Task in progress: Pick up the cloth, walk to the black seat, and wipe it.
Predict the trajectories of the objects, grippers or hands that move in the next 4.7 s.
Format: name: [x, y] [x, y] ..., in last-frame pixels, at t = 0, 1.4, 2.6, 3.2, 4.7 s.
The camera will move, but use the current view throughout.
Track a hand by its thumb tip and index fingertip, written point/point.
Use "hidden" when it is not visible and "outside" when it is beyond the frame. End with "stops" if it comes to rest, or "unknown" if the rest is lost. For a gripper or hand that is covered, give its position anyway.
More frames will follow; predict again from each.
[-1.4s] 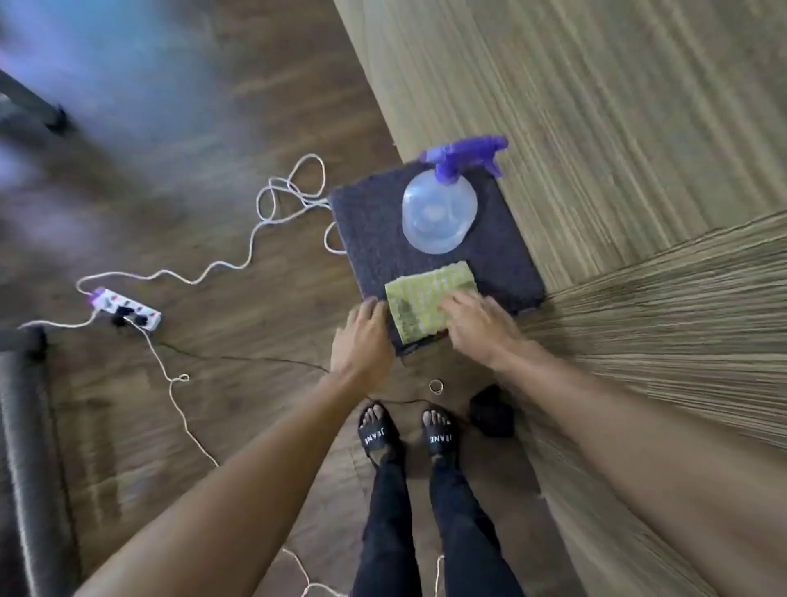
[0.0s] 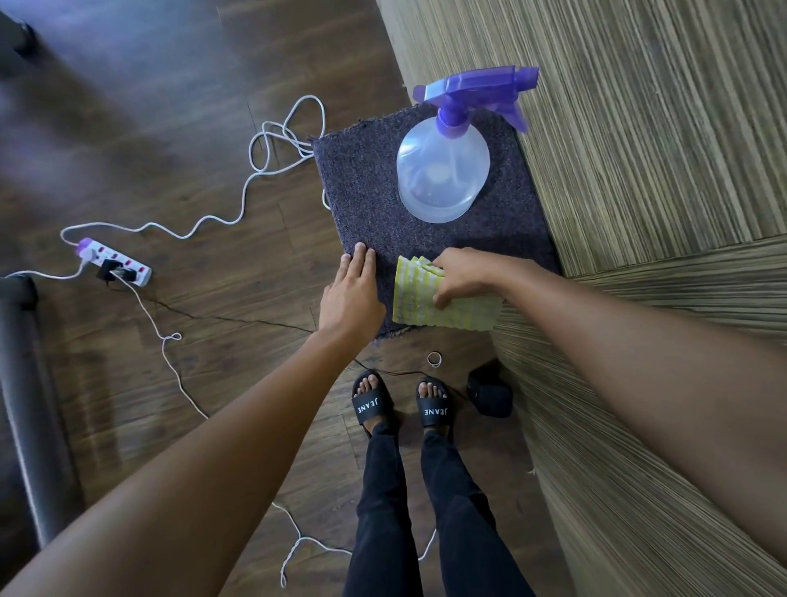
yellow and white striped cloth: [443, 297] outside outside outside outside
left hand: [368, 302]/[366, 247] outside outside outside outside
right hand: [435, 310]/[441, 293] outside outside outside outside

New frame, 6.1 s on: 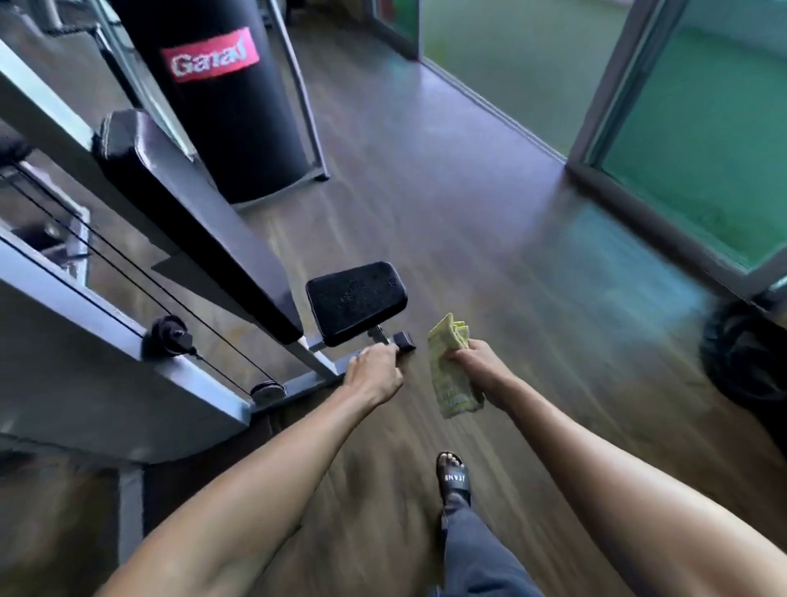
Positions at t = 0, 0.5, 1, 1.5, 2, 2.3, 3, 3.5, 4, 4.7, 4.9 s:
yellow and white striped cloth: [454, 366] [398, 283] [383, 294] [383, 302] [376, 285] [379, 266] [369, 271] [357, 290] [360, 304] [354, 290] [354, 290]
left hand: [391, 363]/[394, 348] [355, 310]/[355, 298] [350, 301]/[343, 287] [348, 298]/[336, 288] [347, 298]/[336, 288] [347, 298]/[336, 288] [343, 295]/[334, 287] [331, 287]/[326, 282] [377, 303]/[368, 291] [371, 295]/[372, 279] [369, 292]/[373, 279]
right hand: [445, 358]/[441, 355] [399, 284]/[390, 282] [390, 300]/[376, 291] [373, 317]/[368, 299] [366, 295]/[363, 281] [369, 275]/[370, 262] [355, 280]/[356, 266] [350, 296]/[347, 285] [384, 283]/[380, 270] [379, 269]/[378, 262] [377, 270]/[377, 262]

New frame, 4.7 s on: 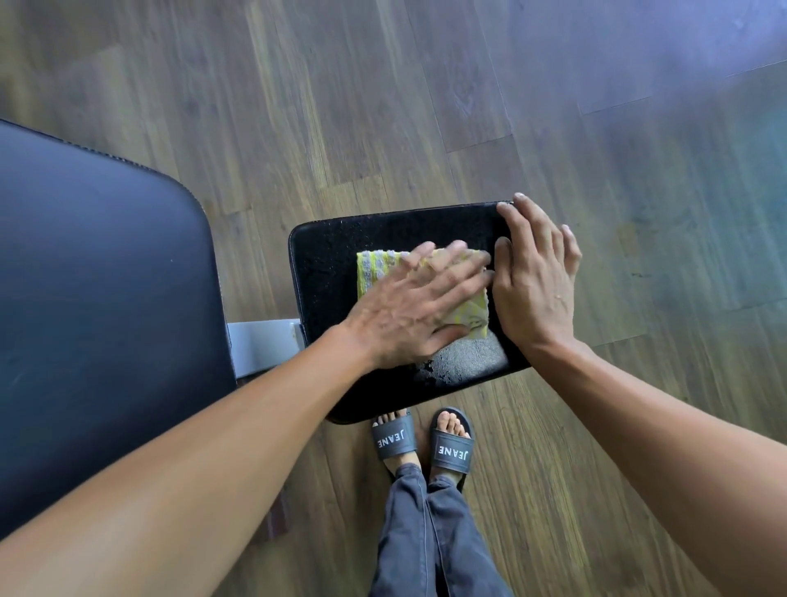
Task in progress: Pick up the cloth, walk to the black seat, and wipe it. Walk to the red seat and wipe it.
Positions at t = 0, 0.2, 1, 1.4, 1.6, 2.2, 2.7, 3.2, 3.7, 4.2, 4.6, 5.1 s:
yellow and white striped cloth: [422, 293] [419, 285] [337, 301] [346, 369] [354, 378] [442, 343] [446, 360] [465, 367] [484, 341] hidden hidden hidden
left hand: [468, 323]/[480, 267] [462, 307]/[483, 262] [377, 281]/[337, 241] [385, 352]/[338, 315] [389, 353]/[340, 324] [484, 313]/[435, 280] [346, 322]/[338, 274] [342, 325]/[336, 274] [336, 299]/[340, 250] [479, 188]/[535, 48] unknown
right hand: [510, 242]/[508, 207] [500, 237]/[503, 201] [492, 241]/[505, 195] [493, 241]/[503, 197] [492, 241]/[503, 197] [503, 234]/[497, 196] [436, 344]/[391, 327] [469, 351]/[459, 336] [487, 348]/[460, 333] unknown

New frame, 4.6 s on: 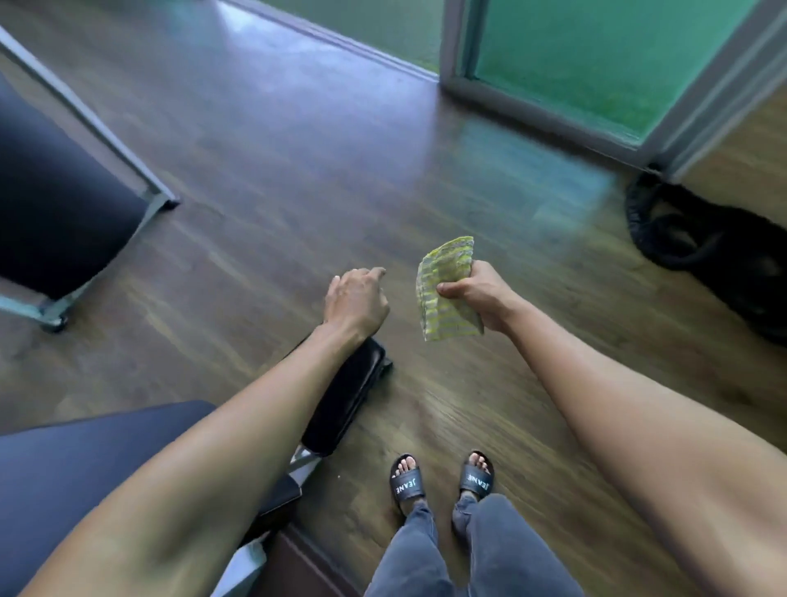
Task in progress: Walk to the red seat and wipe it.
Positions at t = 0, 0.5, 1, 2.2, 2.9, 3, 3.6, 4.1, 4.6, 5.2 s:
yellow and white striped cloth: [448, 289] outside outside hidden hidden hidden hidden hidden outside outside
left hand: [374, 289]/[380, 266] [778, 360]/[777, 346] outside unknown
right hand: [439, 296]/[432, 282] outside outside unknown

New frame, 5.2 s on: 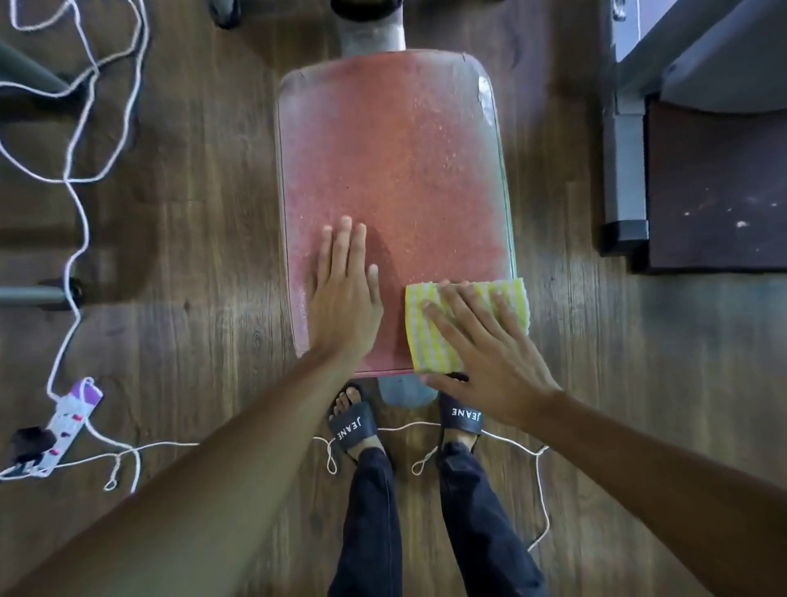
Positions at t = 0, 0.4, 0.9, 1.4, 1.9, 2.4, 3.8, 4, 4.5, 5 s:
yellow and white striped cloth: [465, 324] [451, 275] [457, 158] [417, 78] [404, 176] [416, 269] [368, 309] [348, 313] [325, 293] [333, 177]
left hand: [368, 263]/[355, 225] [369, 246]/[354, 208] [352, 193]/[332, 151] [353, 194]/[333, 154] [326, 231]/[313, 194] [327, 261]/[312, 225] [402, 305]/[370, 266] [383, 313]/[361, 266] [362, 288]/[340, 241] [369, 177]/[345, 125]
right hand: [430, 368]/[435, 304] [421, 292]/[417, 245] [425, 165]/[442, 120] [385, 84]/[402, 38] [376, 195]/[382, 148] [387, 282]/[394, 237] [485, 266]/[465, 220] [475, 259]/[463, 222] [432, 190]/[440, 158] [421, 146]/[441, 104]

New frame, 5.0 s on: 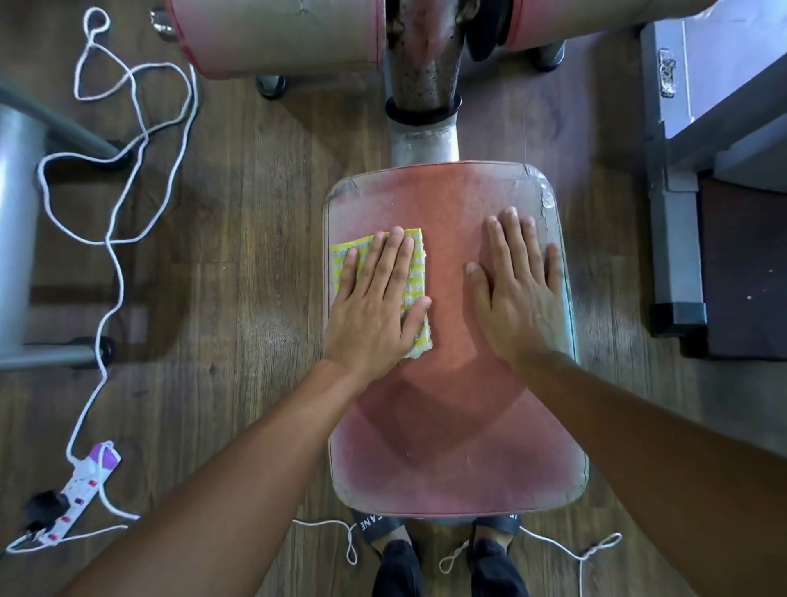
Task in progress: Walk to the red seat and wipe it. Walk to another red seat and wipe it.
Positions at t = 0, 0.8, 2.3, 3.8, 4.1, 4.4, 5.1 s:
yellow and white striped cloth: [382, 293] [363, 224] [457, 420] [474, 452] outside hidden hidden
left hand: [421, 295]/[398, 240] [395, 208]/[350, 177] [491, 410]/[444, 370] [333, 448]/[329, 388] [136, 593]/[150, 475] unknown
right hand: [480, 265]/[502, 220] [479, 265]/[501, 219] [531, 378]/[524, 340] [485, 437]/[459, 416] outside/[366, 551] unknown

